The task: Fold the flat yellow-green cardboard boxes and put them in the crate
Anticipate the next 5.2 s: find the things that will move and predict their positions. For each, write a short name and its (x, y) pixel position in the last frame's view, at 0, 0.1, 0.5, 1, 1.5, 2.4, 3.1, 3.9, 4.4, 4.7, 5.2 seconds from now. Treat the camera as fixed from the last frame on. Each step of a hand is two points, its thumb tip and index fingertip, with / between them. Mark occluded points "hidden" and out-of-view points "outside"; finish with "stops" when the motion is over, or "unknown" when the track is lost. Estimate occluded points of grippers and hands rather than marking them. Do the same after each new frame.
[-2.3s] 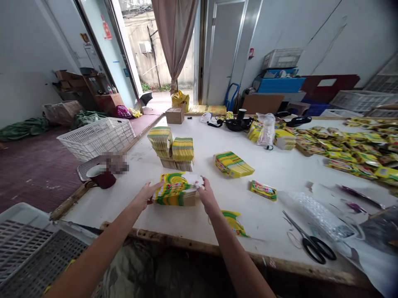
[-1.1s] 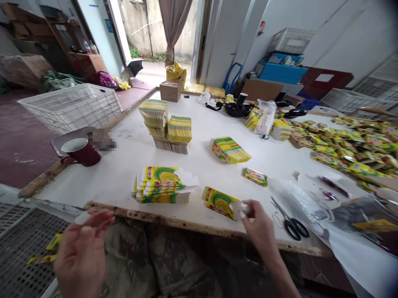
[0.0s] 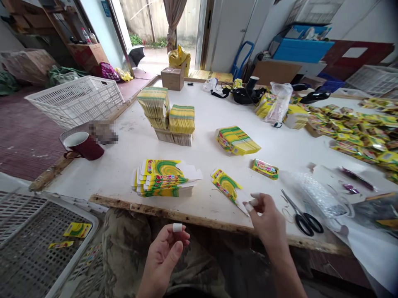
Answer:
yellow-green cardboard box: (229, 189) (227, 187) (223, 184) (154, 245) (146, 235) (166, 252) (178, 250) (166, 244) (38, 240) (58, 210) (58, 210)
yellow-green cardboard box: hidden hidden hidden hidden hidden hidden hidden hidden (165, 169) (167, 169) (113, 245)
right hand: (245, 203)/(250, 197) (241, 203)/(246, 197) (238, 199)/(237, 187) (183, 260)/(185, 237) (164, 263)/(164, 241) (182, 256)/(173, 259) (176, 240)/(167, 225) (180, 252)/(171, 239) (189, 182)/(186, 170) (188, 180)/(180, 165) (158, 249)/(148, 228)

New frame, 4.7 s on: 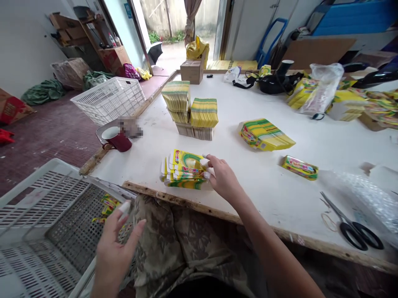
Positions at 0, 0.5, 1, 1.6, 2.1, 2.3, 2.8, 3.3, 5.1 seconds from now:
yellow-green cardboard box: (190, 161) (148, 224) (164, 221) (189, 222) (191, 224) (183, 232) (197, 228) (203, 241) (100, 218)
left hand: (140, 223)/(125, 206) (132, 232)/(156, 201) (161, 245)/(176, 207) (179, 219)/(176, 212) (183, 228)/(183, 215) (175, 230)/(175, 224) (204, 251)/(197, 217) (204, 256)/(196, 216) (118, 220)/(78, 207)
right hand: (211, 173)/(203, 159) (186, 235)/(177, 214) (178, 243)/(181, 221) (198, 223)/(190, 220) (202, 224)/(194, 226) (205, 238)/(199, 242) (211, 239)/(202, 223) (203, 227)/(193, 209) (233, 173)/(239, 164)

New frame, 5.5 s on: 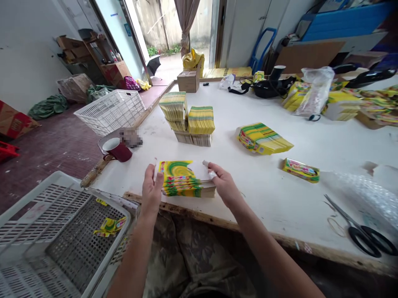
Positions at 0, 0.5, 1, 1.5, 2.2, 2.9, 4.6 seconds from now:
stack of flat yellow-green boxes: (185, 179) (174, 182) (180, 183) stops
yellow-green cardboard box: (184, 169) (173, 176) (147, 233) (152, 237) (175, 251) (196, 242) (105, 230)
left hand: (159, 172)/(154, 163) (167, 176)/(160, 169) (111, 279)/(128, 206) (147, 240)/(168, 222) (109, 264)/(152, 212) (204, 258)/(187, 223) unknown
right hand: (208, 172)/(203, 165) (192, 185)/(183, 175) (187, 230)/(185, 227) (172, 273)/(179, 253) (204, 239)/(189, 244) (199, 227)/(188, 217) (192, 181)/(187, 168)

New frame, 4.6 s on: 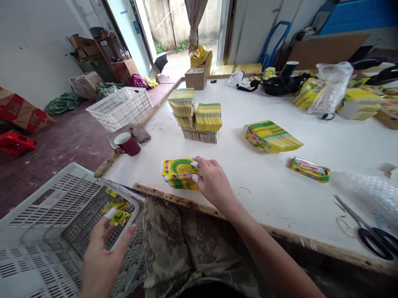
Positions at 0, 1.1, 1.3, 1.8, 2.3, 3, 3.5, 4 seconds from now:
yellow-green cardboard box: (182, 167) (158, 222) (166, 226) (189, 228) (205, 238) (190, 232) (185, 234) (114, 215)
right hand: (199, 175)/(194, 163) (174, 244)/(177, 229) (190, 231)/(184, 235) (205, 242)/(204, 208) (197, 223)/(191, 207) (203, 242)/(188, 222) (195, 242)/(194, 205) (199, 176)/(190, 164)

